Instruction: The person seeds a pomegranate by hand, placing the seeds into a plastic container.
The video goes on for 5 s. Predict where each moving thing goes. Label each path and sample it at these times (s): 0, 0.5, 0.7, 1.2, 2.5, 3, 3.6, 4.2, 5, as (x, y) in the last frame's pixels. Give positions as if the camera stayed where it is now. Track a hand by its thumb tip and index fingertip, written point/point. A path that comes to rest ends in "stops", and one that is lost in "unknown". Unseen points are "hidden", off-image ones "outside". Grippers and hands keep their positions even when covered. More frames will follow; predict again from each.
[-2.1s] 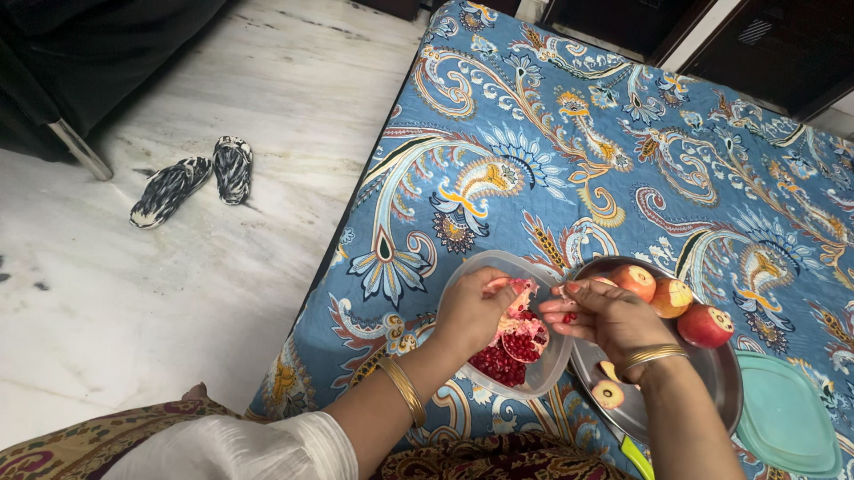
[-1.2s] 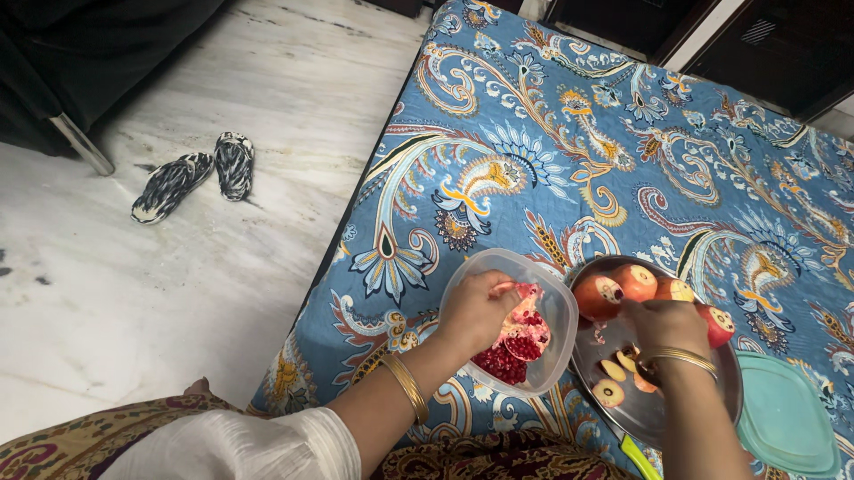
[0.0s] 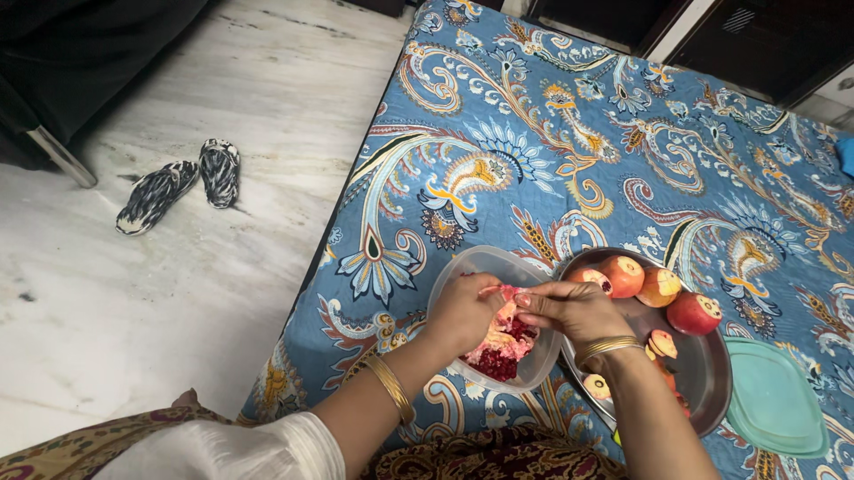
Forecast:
opened pomegranate section with pale pith: (506, 321) (506, 315) (509, 306) (504, 293) (501, 285) (497, 282) (496, 279) (503, 284) (499, 276)
left hand: (506, 294)/(500, 287) (505, 288)/(498, 283) (503, 287)/(499, 279) (500, 275)/(495, 269) (501, 292)/(499, 276) (498, 288)/(498, 272) (499, 285)/(499, 269) (507, 282)/(509, 271) (489, 264)/(497, 254)
right hand: (534, 298)/(524, 297) (544, 290)/(528, 289) (542, 288)/(528, 286) (547, 285)/(534, 287) (531, 289)/(521, 290) (532, 289)/(520, 290) (533, 289)/(518, 285) (531, 282)/(521, 279) (547, 280)/(531, 267)

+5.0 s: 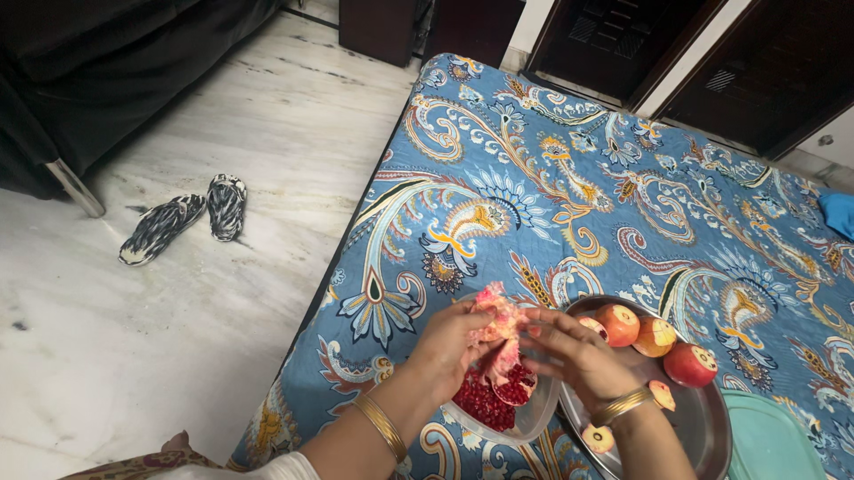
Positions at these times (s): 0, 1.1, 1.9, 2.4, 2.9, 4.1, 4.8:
opened pomegranate section with pale pith: (498, 328) (524, 337) (589, 373) (635, 398) stops
red-skinned pomegranate section full of seeds: (514, 388) (514, 388) (514, 369) (508, 357) (504, 351) (508, 356) (499, 355)
left hand: (487, 315)/(495, 305) (509, 351)/(513, 322) (486, 388)/(494, 357) (494, 334)/(488, 324) (510, 348)/(487, 331) (496, 354)/(497, 320) (494, 362)/(478, 324)
right hand: (544, 333)/(529, 318) (549, 330)/(534, 323) (533, 361)/(536, 334) (507, 384)/(500, 342) (520, 359)/(512, 346) (502, 361)/(527, 347) (507, 362)/(515, 348)

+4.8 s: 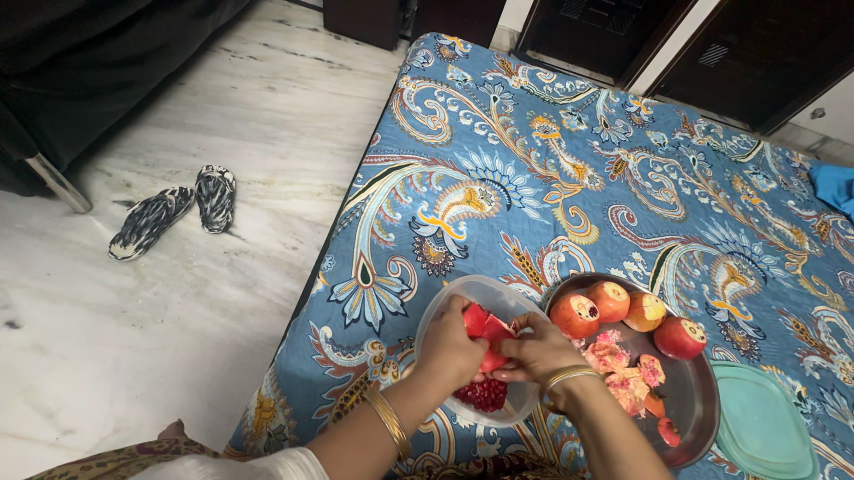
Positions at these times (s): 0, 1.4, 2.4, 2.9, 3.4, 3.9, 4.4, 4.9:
left hand: (485, 344)/(469, 307) (484, 319)/(484, 312) (476, 333)/(490, 318) (475, 330)/(486, 316) (474, 329)/(488, 317) (475, 332)/(485, 312) (479, 318)/(479, 310) (477, 317)/(480, 310)
right hand: (498, 343)/(506, 329) (513, 329)/(507, 323) (513, 321)/(508, 322) (508, 333)/(501, 318) (504, 337)/(499, 319) (499, 340)/(495, 309) (498, 330)/(497, 313) (510, 329)/(501, 317)

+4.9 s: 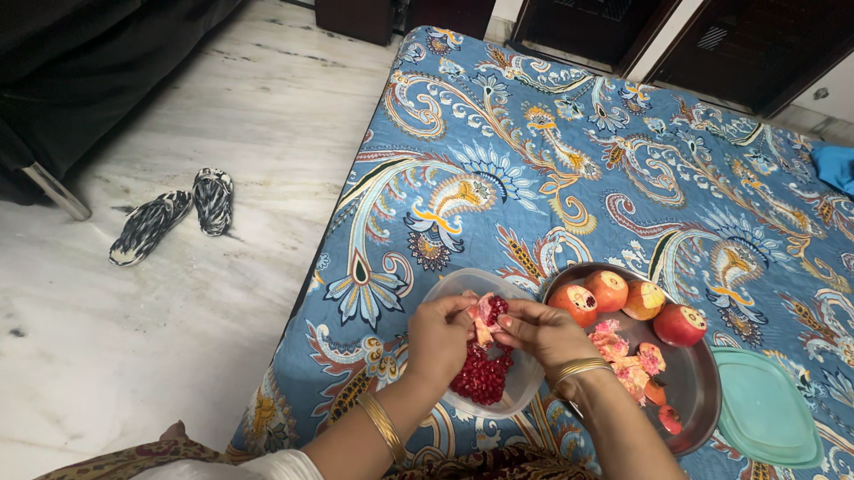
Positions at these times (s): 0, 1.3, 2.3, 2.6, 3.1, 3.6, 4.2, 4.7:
left hand: (471, 310)/(474, 303) (471, 309)/(472, 314) (481, 321)/(480, 319) (484, 330)/(480, 324) (482, 325)/(477, 319) stops

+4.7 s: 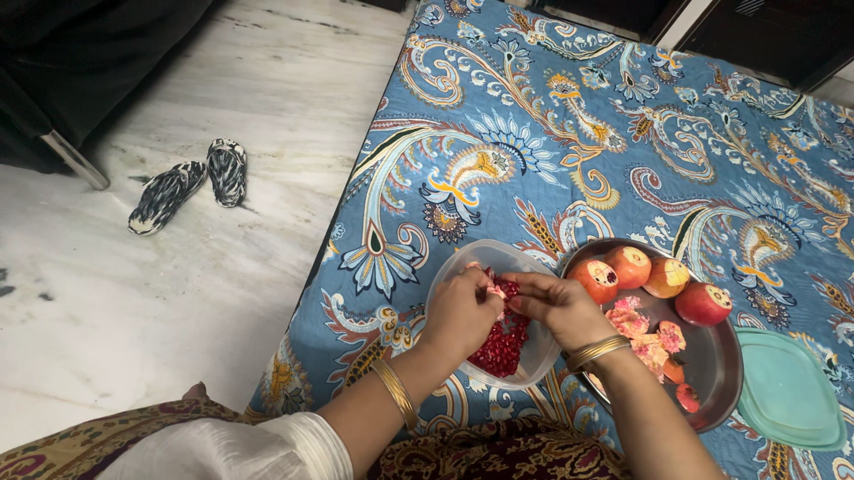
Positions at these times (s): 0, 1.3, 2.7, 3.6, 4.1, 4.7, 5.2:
red-skinned pomegranate section full of seeds: (491, 289) (491, 288) (498, 292) (498, 277) (500, 275) (500, 276) (508, 279)
right hand: (515, 303)/(502, 280) (508, 315)/(500, 276) (523, 293)/(517, 288) (530, 289)/(516, 279) (529, 287)/(518, 280) stops

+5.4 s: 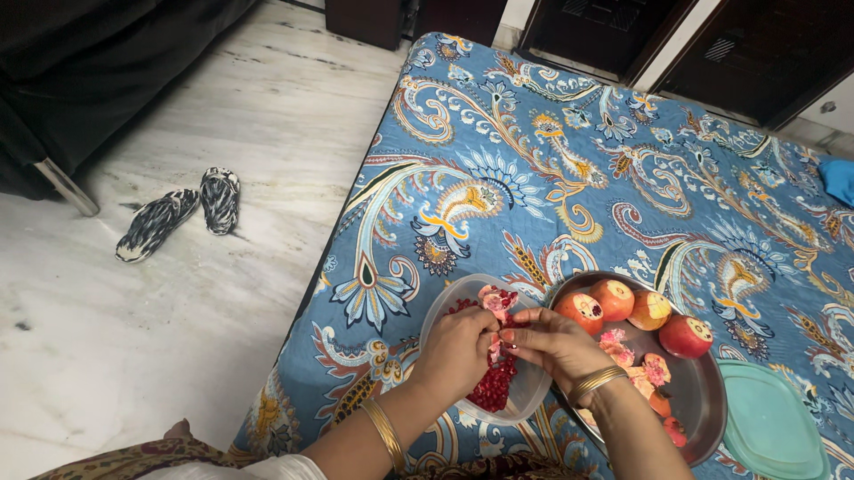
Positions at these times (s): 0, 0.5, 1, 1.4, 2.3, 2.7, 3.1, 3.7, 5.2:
left hand: (489, 334)/(492, 332) (493, 341)/(493, 340) (497, 339)/(495, 337) (499, 325)/(480, 317) (496, 332)/(468, 301) (493, 328)/(465, 296) (489, 326)/(461, 298) (491, 329)/(464, 299) (494, 334)/(495, 322)

